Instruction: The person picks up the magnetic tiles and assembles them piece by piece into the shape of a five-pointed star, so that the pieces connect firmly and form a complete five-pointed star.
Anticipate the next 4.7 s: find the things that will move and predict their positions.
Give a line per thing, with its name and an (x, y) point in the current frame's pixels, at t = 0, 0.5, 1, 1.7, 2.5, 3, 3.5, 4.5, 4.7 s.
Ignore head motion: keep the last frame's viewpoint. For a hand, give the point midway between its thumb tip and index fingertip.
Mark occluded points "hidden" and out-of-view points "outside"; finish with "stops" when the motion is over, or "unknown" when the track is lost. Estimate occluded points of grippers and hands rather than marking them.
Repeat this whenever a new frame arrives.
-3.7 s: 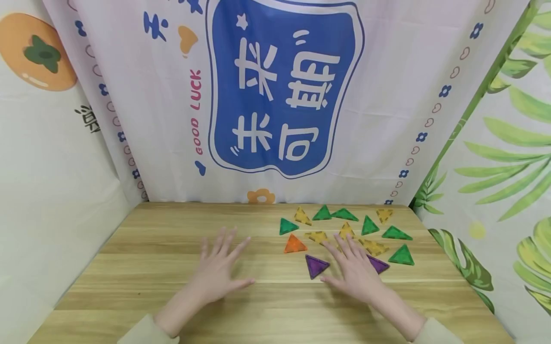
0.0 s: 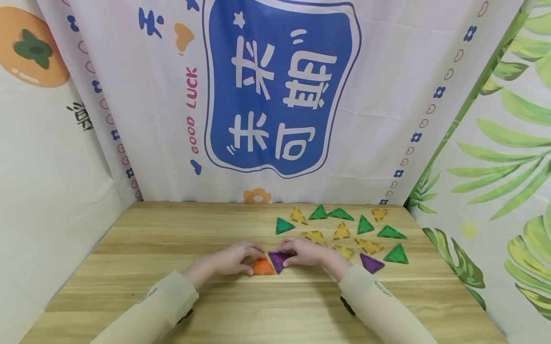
green triangular magnetic tile: (283, 226) (283, 226) (283, 226) (282, 225) (284, 227) (290, 230) (298, 246) (293, 266) (292, 266)
right hand: (271, 258) (270, 253) (279, 230) (275, 221) (275, 226) (284, 223) (288, 238) (280, 260) (279, 260)

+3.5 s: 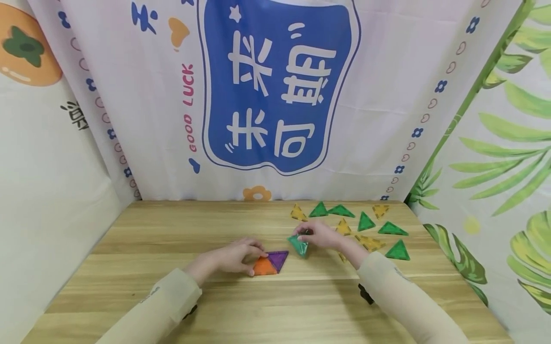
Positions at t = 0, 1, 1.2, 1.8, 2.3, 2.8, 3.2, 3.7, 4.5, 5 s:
green triangular magnetic tile: (299, 245) (293, 265) stops
purple triangular magnetic tile: (373, 260) (373, 260) (373, 260) (373, 260) (373, 260) (373, 260) (369, 261) (368, 261) (356, 263) (333, 265)
right hand: (288, 236) (280, 258) (279, 258) (279, 257) (296, 247) (335, 245) (356, 257) (358, 260) (346, 254) (324, 255)

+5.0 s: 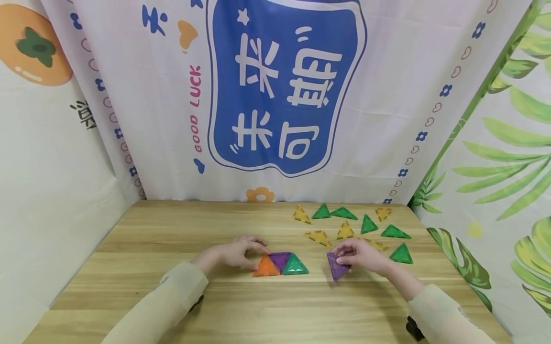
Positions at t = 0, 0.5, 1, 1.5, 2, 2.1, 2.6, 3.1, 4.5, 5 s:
purple triangular magnetic tile: (337, 267) (316, 279) (299, 285) (293, 292) (285, 293) (284, 293) (282, 292) (277, 291) (266, 285) (267, 285)
right hand: (327, 257) (308, 270) (294, 279) (290, 286) (283, 287) (282, 287) (285, 282) (282, 284) (272, 277) (295, 262)

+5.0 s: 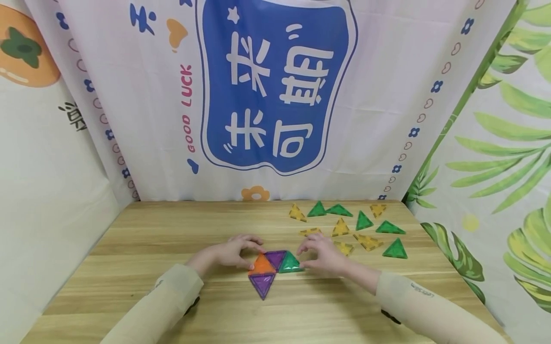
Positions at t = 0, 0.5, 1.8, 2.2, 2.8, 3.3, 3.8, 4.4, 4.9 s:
orange triangular magnetic tile: (263, 266) (262, 265) (262, 266) (262, 266) (262, 265) (262, 265) (262, 265) (260, 267) (248, 267)
purple triangular magnetic tile: (275, 258) (276, 258) (276, 258) (276, 258) (276, 259) (276, 258) (276, 258) (273, 259) (262, 260)
green triangular magnetic tile: (289, 264) (290, 264) (290, 264) (290, 263) (289, 263) (289, 263) (290, 263) (288, 264) (277, 265)
purple triangular magnetic tile: (263, 284) (262, 284) (263, 284) (263, 284) (262, 284) (263, 283) (262, 284) (259, 285) (247, 286)
yellow equilateral magnetic tile: (345, 248) (342, 248) (325, 252) (305, 262) (296, 284) (295, 284) (293, 281) (291, 282) (279, 282)
right hand: (291, 260) (323, 252) (318, 243) (299, 255) (291, 279) (292, 280) (294, 277) (296, 273) (311, 244)

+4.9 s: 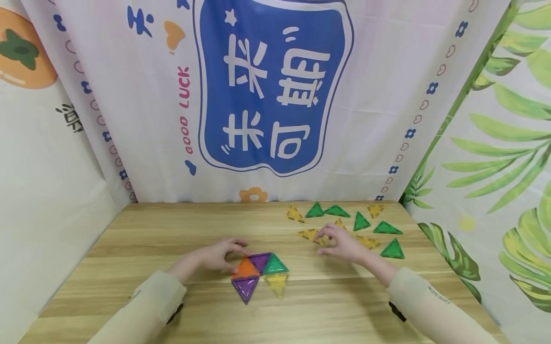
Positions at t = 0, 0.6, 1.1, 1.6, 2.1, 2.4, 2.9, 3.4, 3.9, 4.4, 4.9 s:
orange triangular magnetic tile: (246, 269) (226, 267) (221, 265) (223, 259) (224, 259) (224, 258) (228, 268) stops
purple triangular magnetic tile: (260, 261) (241, 259) (235, 257) stops
green triangular magnetic tile: (275, 266) (256, 263) (250, 262) stops
purple triangular magnetic tile: (245, 288) (225, 285) (218, 283) (218, 283) (218, 283) (218, 283) (222, 284) stops
yellow equilateral magnetic tile: (277, 283) (257, 280) (250, 279) stops
yellow triangular magnetic tile: (311, 235) (312, 235) (308, 238) (301, 244) (288, 249) (282, 249) (283, 249) (284, 250) (284, 250) (279, 247) (277, 246)
yellow triangular magnetic tile: (339, 224) (339, 224) (339, 224) (339, 224) (339, 224) (339, 224) (339, 224) (337, 229) (328, 236) (320, 247) (310, 256)
left hand: (237, 262) (218, 259) (215, 257) (232, 260) (234, 260) (234, 260) (257, 248) (271, 249) (268, 248) stops
right hand: (308, 245) (309, 234) (307, 239) (299, 244) (286, 249) (280, 248) (314, 229) (335, 228) (326, 238) (318, 248) (306, 252)

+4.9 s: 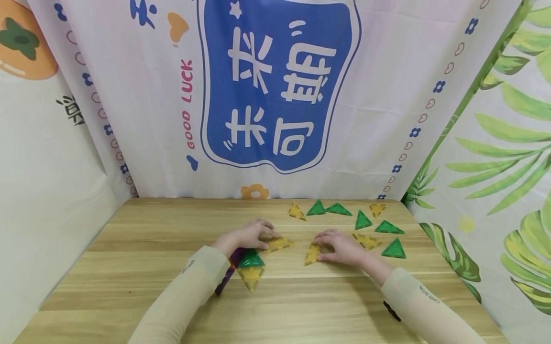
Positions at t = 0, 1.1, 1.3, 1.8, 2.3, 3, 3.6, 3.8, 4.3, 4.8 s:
yellow triangular magnetic tile: (278, 244) (276, 236) (276, 237) (276, 237) (276, 236) (276, 236) (273, 235) (272, 234) stops
yellow triangular magnetic tile: (313, 254) (284, 244) (284, 242) (285, 244) (285, 245) (284, 244) (282, 242) (282, 241) (281, 238) (283, 231)
yellow triangular magnetic tile: (296, 211) (296, 211) (296, 211) (296, 211) (296, 211) (299, 218) (307, 235) (308, 240) (307, 251) (308, 252)
left hand: (267, 242) (265, 235) (265, 235) (264, 238) (265, 238) (264, 238) (262, 236) (262, 236) (264, 233) (290, 255)
right hand: (307, 250) (281, 242) (280, 241) (291, 225) (298, 227) (298, 229) (309, 247) (310, 252) (314, 257) (354, 241)

